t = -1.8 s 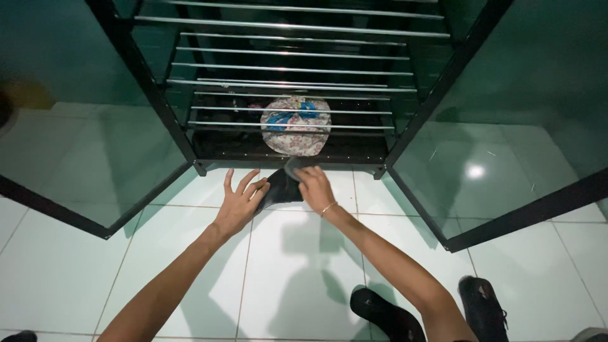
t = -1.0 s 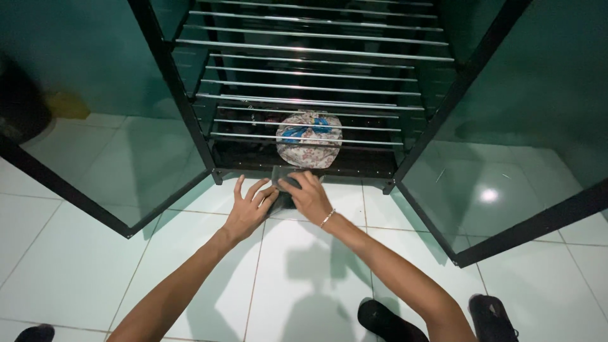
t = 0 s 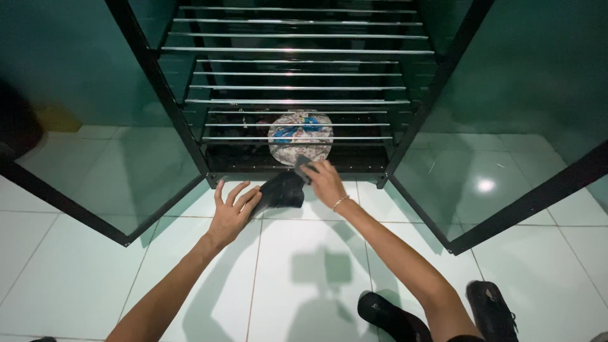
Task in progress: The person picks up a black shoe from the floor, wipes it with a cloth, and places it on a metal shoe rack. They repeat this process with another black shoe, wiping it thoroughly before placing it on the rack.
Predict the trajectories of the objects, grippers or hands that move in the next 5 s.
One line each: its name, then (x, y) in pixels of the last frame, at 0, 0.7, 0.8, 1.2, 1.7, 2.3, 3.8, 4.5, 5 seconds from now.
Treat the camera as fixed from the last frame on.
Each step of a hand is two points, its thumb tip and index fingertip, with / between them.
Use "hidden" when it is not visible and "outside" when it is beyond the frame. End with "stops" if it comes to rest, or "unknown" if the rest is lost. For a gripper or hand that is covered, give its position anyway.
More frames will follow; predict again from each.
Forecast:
black leather shoe: (282, 191) (284, 197) (283, 198) (281, 197) (275, 208) (277, 199) (277, 200) (282, 203) (290, 203)
dark gray cloth: (303, 167) (299, 172) (292, 174) (292, 171) (277, 195) (283, 172) (289, 174) (299, 175) (302, 168)
left hand: (254, 208)/(260, 194) (263, 211)/(268, 196) (266, 210)/(271, 197) (269, 215)/(274, 189) (272, 220)/(270, 178) (274, 218)/(269, 184) (260, 222)/(266, 193) (267, 222)/(265, 187) (262, 227)/(278, 198)
right hand: (313, 180)/(302, 170) (306, 188)/(299, 175) (300, 190)/(291, 177) (299, 187)/(290, 173) (282, 206)/(272, 201) (291, 185)/(282, 173) (301, 188)/(287, 177) (306, 187)/(300, 182) (304, 174)/(300, 160)

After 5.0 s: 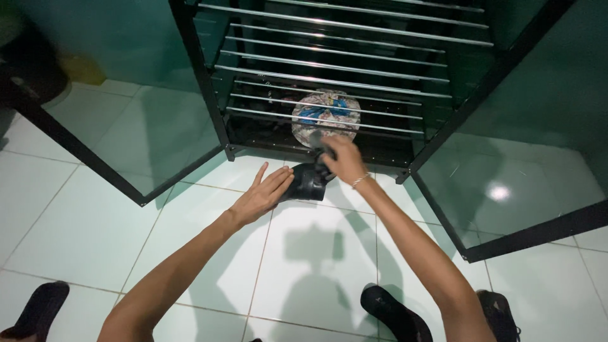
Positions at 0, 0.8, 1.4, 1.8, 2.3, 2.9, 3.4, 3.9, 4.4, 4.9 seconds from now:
black leather shoe: (305, 182) (296, 177) (294, 180) (284, 152) (289, 152) (279, 158) (290, 160) (286, 153) (294, 155) (289, 160)
dark gray cloth: (321, 149) (306, 150) (301, 156) (289, 157) (279, 166) (296, 149) (315, 151) (300, 158) (320, 148) (307, 145)
left hand: (275, 203)/(294, 176) (272, 198)/(284, 172) (268, 200)/(282, 175) (272, 189)/(265, 154) (279, 183)/(260, 153) (284, 179)/(260, 154) (291, 179)/(270, 160) (287, 174)/(268, 157) (296, 176)/(275, 155) (296, 179)/(273, 157)
right hand: (323, 155)/(320, 140) (316, 165)/(307, 154) (312, 171)/(300, 160) (288, 181)/(278, 169) (285, 185)/(275, 176) (300, 168)/(293, 151) (315, 163)/(316, 149) (309, 168)/(299, 160) (321, 153)/(327, 135) (312, 159)/(302, 146)

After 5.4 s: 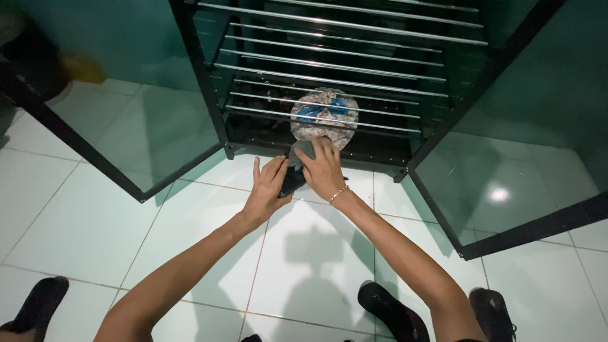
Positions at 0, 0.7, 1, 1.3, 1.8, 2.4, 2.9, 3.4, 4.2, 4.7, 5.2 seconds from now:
black leather shoe: (295, 175) (299, 181) (299, 180) (300, 182) (295, 184) (304, 172) (288, 162) (290, 179) (305, 190) (296, 194) (299, 189)
dark gray cloth: (303, 153) (302, 163) (311, 158) (326, 161) (309, 172) (351, 155) (315, 157) (311, 156) (304, 166) (306, 173) (322, 173)
left hand: (290, 194)/(288, 161) (281, 196)/(292, 174) (274, 197)/(287, 180) (275, 201)/(287, 184) (273, 201)/(284, 183) (291, 198)/(283, 165) (290, 180)/(271, 169) (290, 194)/(283, 161) (283, 214)/(298, 183) (279, 211)/(288, 188) (278, 208)/(286, 186)
right hand: (306, 166)/(297, 151) (308, 171)/(295, 160) (321, 172)/(307, 158) (333, 166)/(322, 155) (309, 176)/(295, 163) (349, 156)/(343, 139) (311, 172)/(300, 155) (298, 173)/(283, 163) (310, 169)/(302, 162) (308, 185)/(290, 174) (326, 176)/(312, 167)

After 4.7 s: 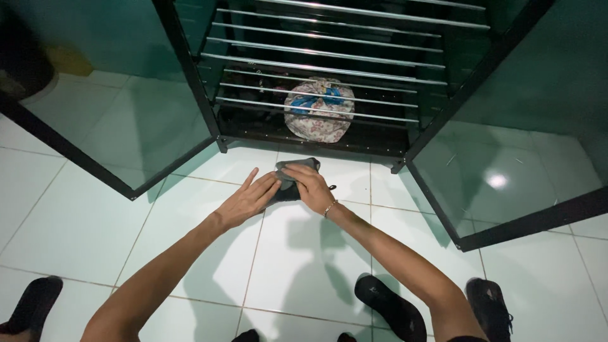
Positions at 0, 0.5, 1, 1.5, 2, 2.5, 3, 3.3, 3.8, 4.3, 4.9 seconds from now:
black leather shoe: (289, 188) (291, 183) (278, 167) (271, 159) (291, 160) (280, 166) (286, 169) (283, 161) (256, 117) (216, 37) outside
dark gray cloth: (294, 170) (308, 168) (296, 161) (293, 147) (324, 148) (311, 186) (309, 197) stops
left hand: (272, 206)/(281, 182) (270, 203)/(278, 181) (272, 195)/(265, 161) (274, 177)/(255, 150) (284, 179)/(265, 160) (278, 184)/(255, 169) (279, 184)/(270, 176) (275, 179)/(270, 166) (256, 153)/(235, 128) (226, 93)/(192, 57) outside
right hand: (301, 178)/(282, 168) (320, 168)/(305, 160) (288, 184)/(277, 178) (291, 171)/(277, 158) (335, 155)/(332, 136) (311, 194)/(301, 180) (281, 194)/(300, 171) (277, 190)/(298, 159) (259, 162)/(276, 117) (231, 107)/(244, 40) outside

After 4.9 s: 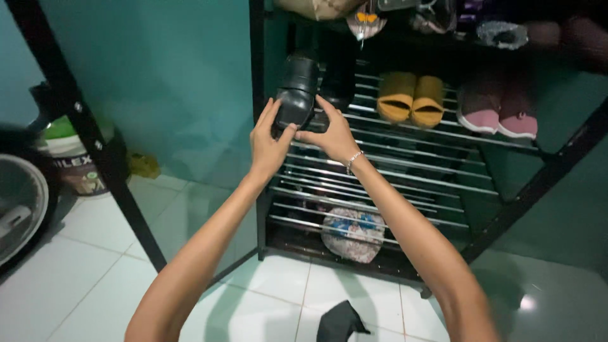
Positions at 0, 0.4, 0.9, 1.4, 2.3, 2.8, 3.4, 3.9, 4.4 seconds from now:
black leather shoe: (296, 95) (308, 79) (306, 91) (309, 88) (306, 95) (308, 96) (309, 95) stops
black leather shoe: (337, 81) (337, 81) (335, 85) (335, 93) (332, 100) stops
left hand: (294, 124)/(281, 99) (301, 97)/(297, 83) (301, 109)/(300, 95) (308, 120)/(298, 96) (301, 119)/(291, 97) (303, 121)/(293, 99) (306, 117)/(293, 96) (307, 121)/(293, 96) (312, 117)/(298, 91)
right hand: (295, 136)/(317, 97) (298, 108)/(314, 89) (330, 102)/(328, 98) (321, 117)/(338, 111) (322, 123)/(335, 118) (325, 127)/(336, 115) (323, 125)/(335, 114) (324, 125)/(336, 113) (356, 123)/(358, 113)

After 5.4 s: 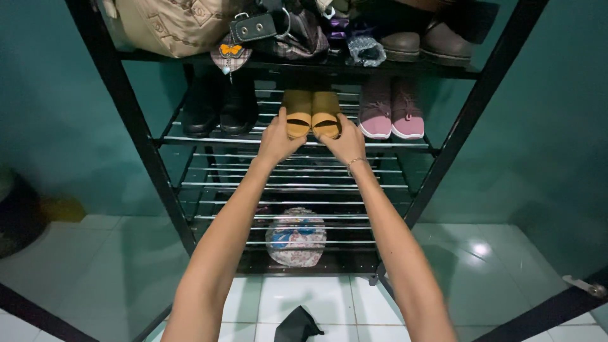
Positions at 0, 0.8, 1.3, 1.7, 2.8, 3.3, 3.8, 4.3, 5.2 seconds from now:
left hand: (308, 140)/(285, 109) (294, 136)/(278, 99) (214, 131)/(181, 108) (218, 132)/(187, 115) (205, 131)/(188, 109) (205, 129)/(188, 109) (203, 126)/(187, 105) (209, 128)/(193, 110) (300, 136)/(282, 107)
right hand: (319, 138)/(335, 115) (322, 132)/(336, 110) (229, 131)/(245, 108) (226, 132)/(246, 115) (245, 132)/(248, 111) (242, 130)/(249, 111) (234, 127)/(242, 110) (232, 128)/(241, 115) (326, 129)/(335, 109)

